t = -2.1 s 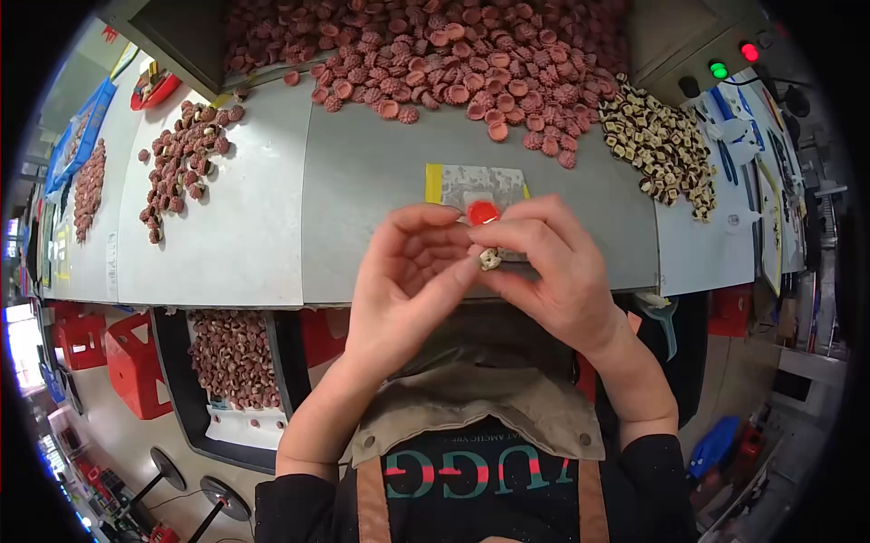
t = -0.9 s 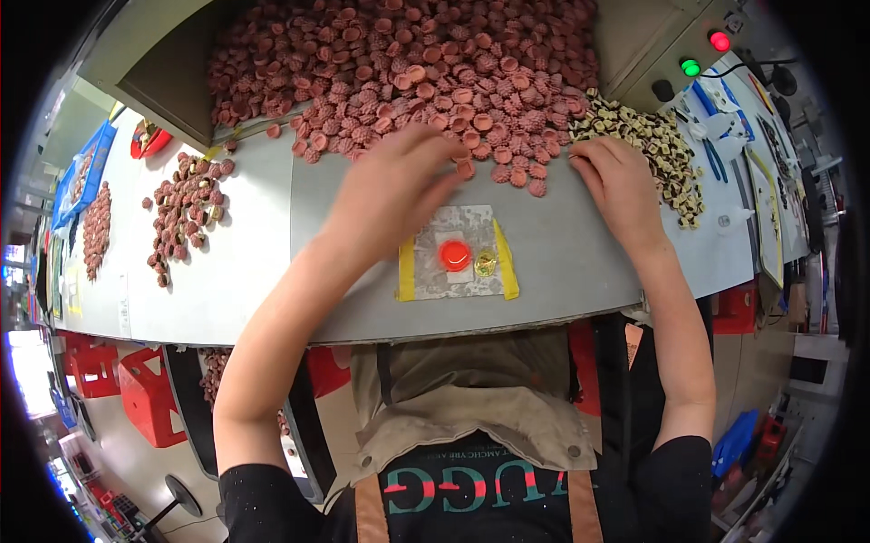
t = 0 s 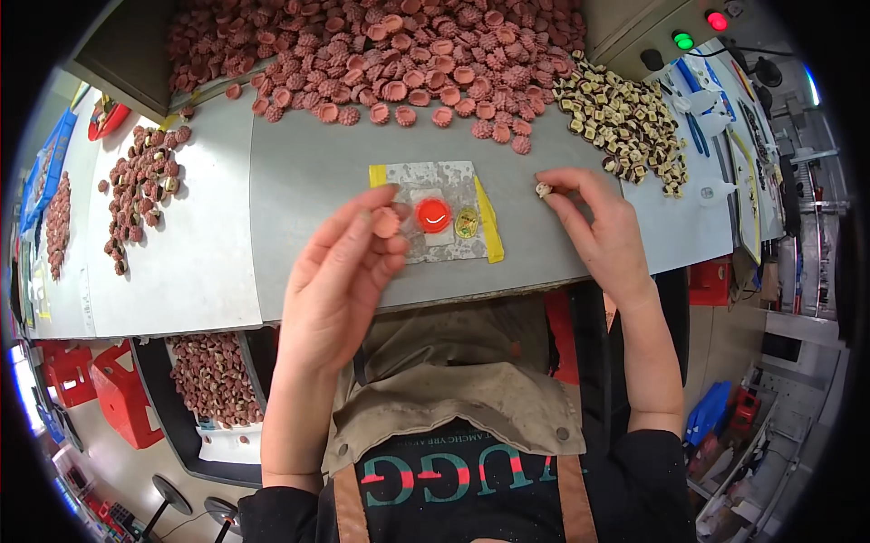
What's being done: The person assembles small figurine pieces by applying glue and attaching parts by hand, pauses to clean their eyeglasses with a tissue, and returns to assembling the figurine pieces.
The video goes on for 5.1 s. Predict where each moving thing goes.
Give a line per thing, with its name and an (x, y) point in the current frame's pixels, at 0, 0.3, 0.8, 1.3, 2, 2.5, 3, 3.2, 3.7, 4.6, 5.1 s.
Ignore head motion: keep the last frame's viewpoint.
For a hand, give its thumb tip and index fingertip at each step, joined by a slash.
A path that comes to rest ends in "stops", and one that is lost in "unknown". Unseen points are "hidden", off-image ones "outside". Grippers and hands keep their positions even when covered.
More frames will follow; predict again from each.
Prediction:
pink textured cap: (386, 221) (376, 227) (374, 227) (378, 226) (416, 240) (444, 254) (444, 260) (436, 274) hidden hidden hidden
small cream and brown figurine part: (542, 189) (536, 190) (483, 205) (430, 215) (429, 244) (451, 259) (452, 263) (443, 277) hidden hidden hidden
metal-framed eyeglasses: hidden hidden hidden hidden hidden hidden hidden hidden hidden (565, 294) (455, 336)
left hand: (357, 220)/(385, 188) (341, 227)/(368, 196) (348, 237)/(372, 196) (354, 237)/(371, 199) (410, 250)/(411, 215) (460, 274)/(423, 207) (455, 281)/(430, 224) (436, 284)/(416, 232) (192, 235)/(175, 185) (430, 308)/(441, 274) (348, 345)/(360, 321)
right hand: (559, 200)/(550, 184) (554, 193)/(547, 180) (503, 209)/(495, 190) (447, 220)/(437, 203) (434, 252)/(434, 226) (453, 274)/(445, 236) (453, 281)/(450, 251) (457, 289)/(457, 248) (732, 525)/(764, 476) (657, 299)/(671, 287) (608, 353)/(595, 346)

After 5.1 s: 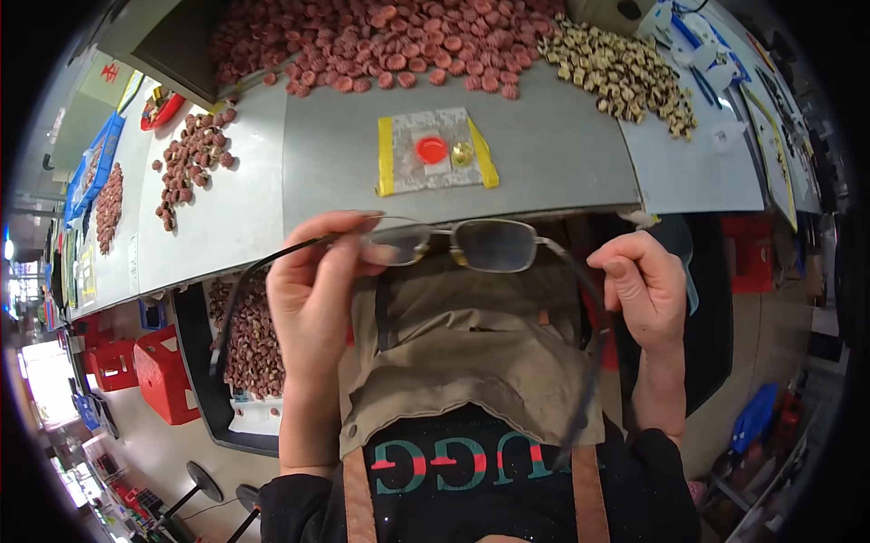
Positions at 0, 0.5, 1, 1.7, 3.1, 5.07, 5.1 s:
metal-framed eyeglasses: (443, 238) (390, 341) (398, 331) (399, 348) (390, 360) (428, 366) (429, 366)
left hand: (344, 240)/(356, 220) (336, 319)/(340, 309) (416, 280)/(419, 268) (431, 309)/(432, 300) (427, 306)/(430, 295) (396, 305)/(418, 267) (395, 305)/(418, 267)
right hand: (606, 258)/(597, 261) (502, 306)/(499, 288) (491, 340)/(488, 326) (458, 370)/(438, 343) (433, 334)/(430, 323) (413, 340)/(416, 325) (412, 339)/(414, 324)

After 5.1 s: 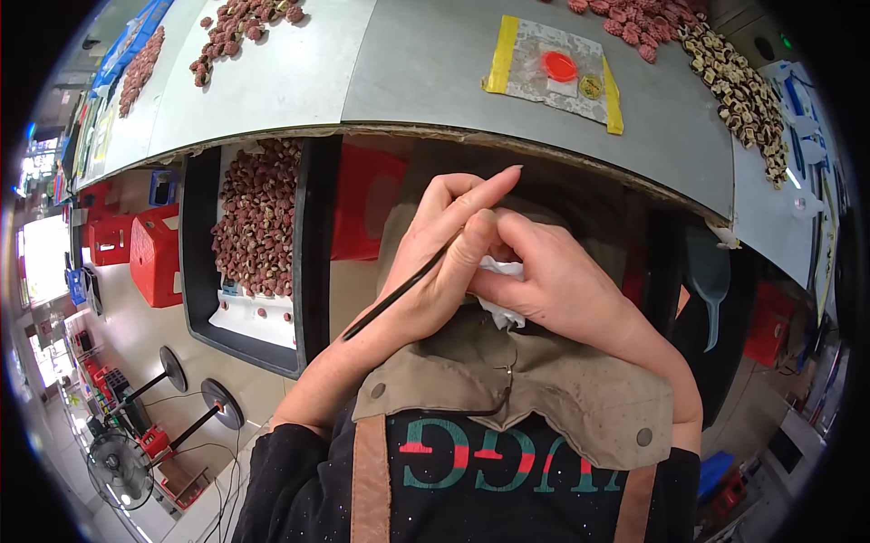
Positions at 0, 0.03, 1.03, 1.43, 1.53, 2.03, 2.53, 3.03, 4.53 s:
metal-framed eyeglasses: (489, 305) (491, 305) (476, 319) (469, 324) (474, 316) (442, 263) (438, 269) (443, 266) (421, 230)
white tissue: (500, 288) (502, 288) (486, 290) (483, 300) (488, 289) (488, 288) (460, 289) (462, 288) (461, 261)
left hand: (481, 214)/(508, 181) (480, 213)/(508, 180) (488, 241)/(503, 186) (493, 254)/(511, 190) (480, 239)/(497, 183) (394, 178)/(418, 151) (432, 200)/(425, 134) (425, 172)/(430, 127) (345, 131)/(357, 101)
right hand: (475, 267)/(480, 250) (474, 265)/(478, 248) (472, 267)/(462, 263) (467, 287)/(465, 278) (474, 279)/(482, 269) (503, 276)/(492, 256) (471, 307)/(466, 276) (461, 292)/(483, 277) (449, 261)/(480, 256)

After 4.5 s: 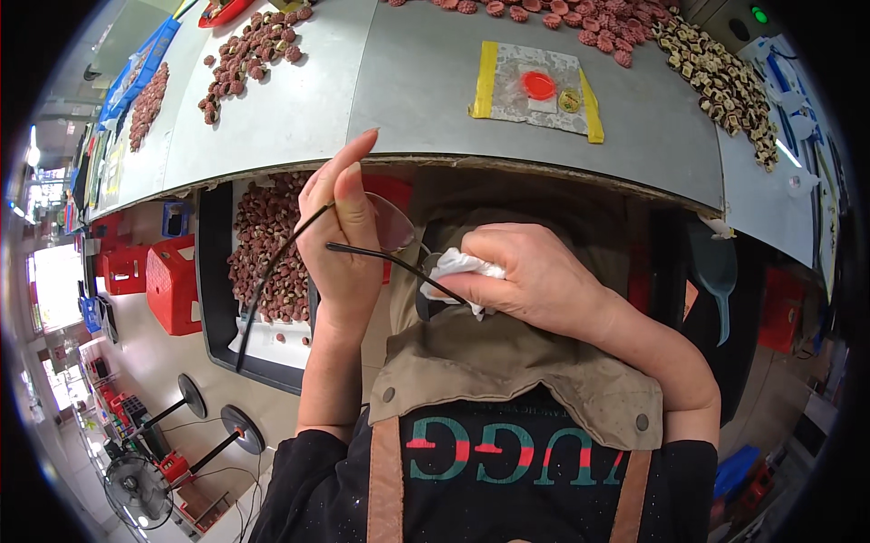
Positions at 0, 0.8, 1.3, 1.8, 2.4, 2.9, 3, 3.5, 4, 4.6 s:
metal-framed eyeglasses: (423, 251) (409, 240) (422, 245) (419, 239) (392, 214) (261, 140) (230, 113) hidden hidden outside
white tissue: (462, 277) (494, 245) (473, 267) (516, 229) (494, 298) (567, 151) (584, 72) outside (463, 13) (445, 21)
left hand: (349, 168)/(357, 139) (325, 169)/(351, 142) (349, 170)/(359, 145) (340, 166)/(366, 143) (304, 138)/(319, 109) (110, 120)/(154, 59) (79, 105)/(119, 34) unknown
right hand: (451, 278)/(480, 271) (492, 209)/(484, 246) (462, 260)/(474, 256) (514, 210)/(508, 230) (492, 298)/(471, 289) (586, 155)/(597, 94) (637, 72)/(613, 9) (409, 2)/(434, 8) (427, 49)/(467, 26) (411, 34)/(434, 8)

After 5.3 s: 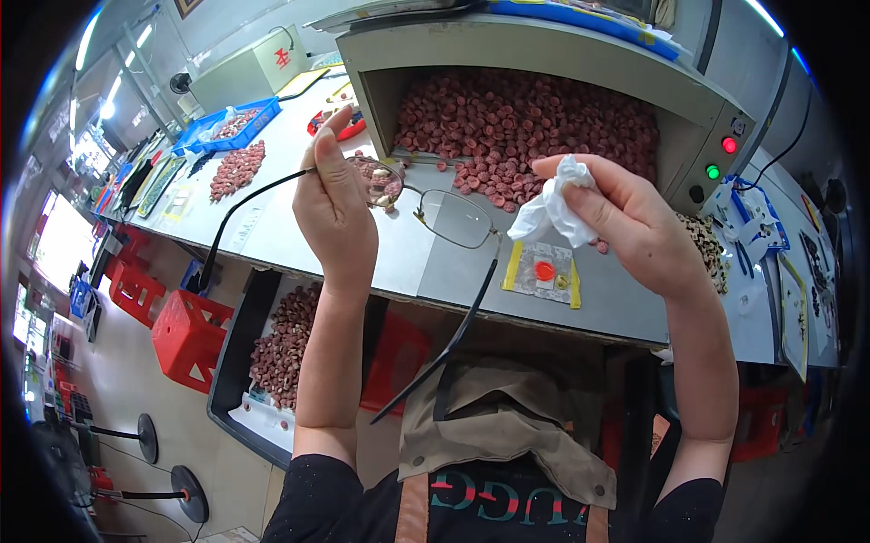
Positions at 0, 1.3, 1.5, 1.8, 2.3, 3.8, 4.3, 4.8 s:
metal-framed eyeglasses: (413, 194) (430, 199) (413, 200) (410, 203) (474, 223) (495, 221) (506, 230) (489, 211)
white tissue: (557, 206) (535, 240) (565, 227) (567, 241) (498, 257) (553, 175) (483, 241) (657, 174)
left hand: (329, 137)/(353, 113) (347, 137)/(364, 111) (330, 138)/(352, 114) (329, 141)/(351, 116) (396, 145)/(407, 115) (422, 177)/(436, 144) (460, 190)/(480, 146) (415, 169)/(425, 128)
right hand: (572, 185)/(542, 172) (536, 218)/(531, 242) (574, 208)/(551, 222) (578, 226)/(555, 231) (506, 261)/(499, 242) (559, 154)/(539, 177) (487, 232)/(489, 212) (699, 149)/(643, 139)

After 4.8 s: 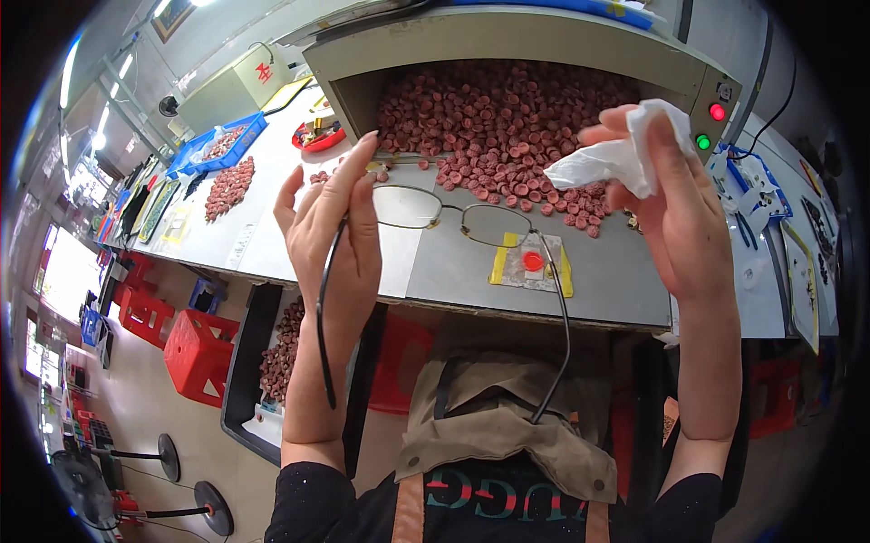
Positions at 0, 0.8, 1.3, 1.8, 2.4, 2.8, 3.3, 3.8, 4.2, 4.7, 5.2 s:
metal-framed eyeglasses: (451, 212) (455, 215) (446, 215) (451, 217) (467, 212) (502, 207) (615, 259) (653, 506) hidden hidden hidden
white tissue: (625, 152) hidden hidden hidden (653, 212) (626, 303) (701, 330) (743, 486) (756, 476) (594, 432) (544, 412)
left hand: (374, 179)/(378, 138) (367, 179)/(373, 141) (356, 180)/(361, 144) (362, 181)/(372, 144) (380, 172)/(387, 138) (412, 161)/(417, 126) (488, 197)/(506, 159) outside/(449, 498) outside outside outside
right hand: (668, 119)/(607, 116) (780, 427)/(776, 408) (793, 413)/(780, 463) (749, 518)/outside (682, 227)/(666, 185) (638, 290)/(634, 258) (714, 331)/(722, 302) (757, 471)/(771, 455) (788, 462)/(788, 455) unknown

